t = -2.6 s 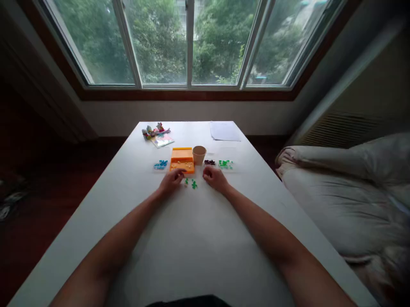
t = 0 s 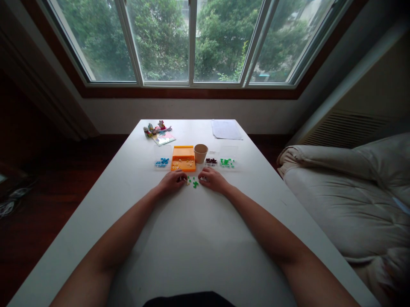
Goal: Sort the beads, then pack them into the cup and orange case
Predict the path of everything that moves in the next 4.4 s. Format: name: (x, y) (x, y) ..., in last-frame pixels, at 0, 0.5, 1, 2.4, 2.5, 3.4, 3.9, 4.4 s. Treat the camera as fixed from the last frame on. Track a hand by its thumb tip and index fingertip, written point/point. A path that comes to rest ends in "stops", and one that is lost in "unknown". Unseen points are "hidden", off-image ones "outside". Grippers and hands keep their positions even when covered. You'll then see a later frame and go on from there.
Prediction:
green bead: (199, 177) (204, 174) (229, 162) hidden hidden hidden hidden hidden
green bead: (193, 178) (193, 178) (193, 178) (193, 178) (195, 178) (200, 176) (201, 176) (211, 164)
left hand: (184, 182)/(188, 181) (185, 182)/(187, 182) (182, 176)/(183, 175) (186, 178)/(189, 177) (187, 180)/(189, 179) (186, 178)/(187, 178) (179, 166)/(180, 162) (183, 173)/(186, 172)
right hand: (201, 182)/(199, 180) (205, 174)/(205, 173) (232, 156)/(233, 157) (200, 179)/(195, 177) (199, 181)/(194, 179) (201, 179)/(201, 178) (203, 177)/(203, 178) (213, 166)/(210, 166)

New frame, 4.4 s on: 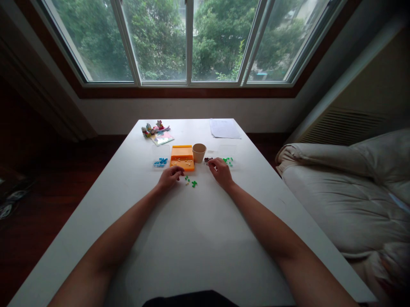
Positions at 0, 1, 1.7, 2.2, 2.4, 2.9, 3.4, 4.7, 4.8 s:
green bead: (196, 183) (196, 183) (196, 182) (217, 161) (227, 158) hidden hidden hidden hidden
yellow bead: hidden hidden hidden hidden (186, 182) (184, 176) (179, 169) hidden hidden
left hand: (181, 173)/(184, 172) (186, 184)/(188, 182) (186, 184)/(189, 183) (185, 185)/(188, 185) (185, 185)/(187, 185) (183, 177)/(184, 177) (179, 173)/(180, 172) (185, 182)/(186, 183) (185, 183)/(186, 183)
right hand: (211, 165)/(208, 165) (212, 165)/(209, 164) (197, 183)/(197, 183) (218, 160)/(218, 160) (229, 157)/(229, 155) (227, 158)/(225, 156) (221, 161)/(219, 159) (196, 184)/(193, 184) (196, 184)/(194, 184)

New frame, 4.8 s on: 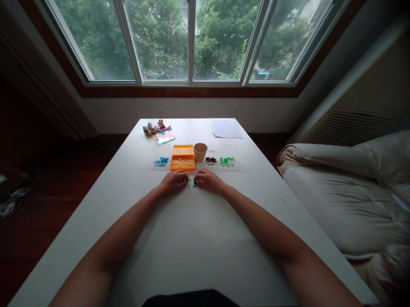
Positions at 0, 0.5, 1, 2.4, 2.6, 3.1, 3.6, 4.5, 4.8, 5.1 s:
green bead: hidden hidden hidden hidden hidden (195, 182) (195, 181) (199, 179) (199, 177) (203, 170)
yellow bead: hidden hidden hidden hidden hidden hidden (189, 179) (178, 163) hidden hidden
left hand: (186, 182)/(188, 182) (182, 169)/(182, 169) (180, 167)/(181, 160) (189, 185)/(190, 184) (188, 186)/(191, 185) (190, 186)/(191, 186) (188, 181)/(189, 181) (178, 163)/(176, 162) (178, 165)/(179, 163) (184, 173)/(187, 173)
right hand: (197, 184)/(195, 183) (198, 183)/(196, 182) (198, 182)/(196, 182) (227, 160)/(224, 159) (214, 165)/(211, 164) (198, 183)/(194, 181) (196, 185)/(195, 182) (202, 181)/(201, 182) (203, 181)/(202, 181) (207, 171)/(203, 172)

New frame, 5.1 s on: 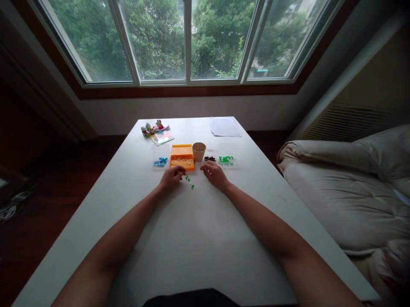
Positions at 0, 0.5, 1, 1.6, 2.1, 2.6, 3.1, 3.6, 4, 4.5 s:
green bead: (202, 169) (230, 154) (229, 153) hidden hidden hidden hidden hidden hidden hidden
left hand: (183, 173)/(185, 173) (186, 182)/(190, 181) (188, 184)/(190, 185) (189, 185)/(191, 184) (186, 177)/(187, 176) (179, 168)/(180, 162) (185, 177)/(186, 177) (186, 180)/(187, 180) (189, 182)/(190, 183) (186, 179)/(189, 178)
right hand: (206, 170)/(201, 171) (232, 155)/(230, 152) (231, 155)/(229, 153) (224, 158)/(221, 156) (210, 167)/(206, 166) (203, 173)/(200, 173) (195, 182)/(191, 180) (194, 182)/(193, 181) (205, 168)/(204, 168) (218, 160)/(215, 160)

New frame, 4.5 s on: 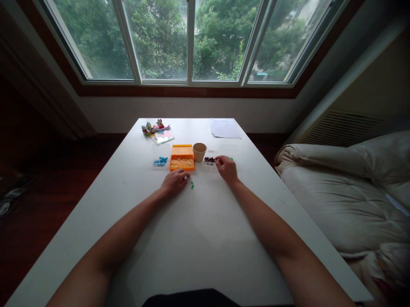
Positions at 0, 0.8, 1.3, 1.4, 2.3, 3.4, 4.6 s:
right hand: (218, 161)/(216, 160) (196, 186)/(194, 186) (221, 160)/(220, 159) (229, 158)/(228, 158) (202, 175)/(200, 175) (225, 159)/(224, 159) (202, 176)/(200, 176)

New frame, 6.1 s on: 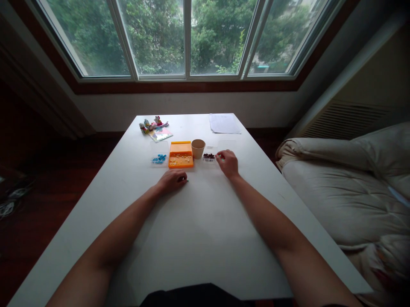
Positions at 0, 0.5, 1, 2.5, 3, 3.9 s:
left hand: (185, 181)/(185, 181) (186, 181)/(186, 182) (185, 177)/(186, 177) (182, 174)/(184, 169) (188, 181)/(189, 173) (191, 186)/(191, 170)
right hand: (217, 156)/(218, 157) (235, 153)/(234, 154) (195, 175)/(194, 175) (207, 163)/(206, 164) (196, 180)/(196, 174) (193, 185)/(194, 169)

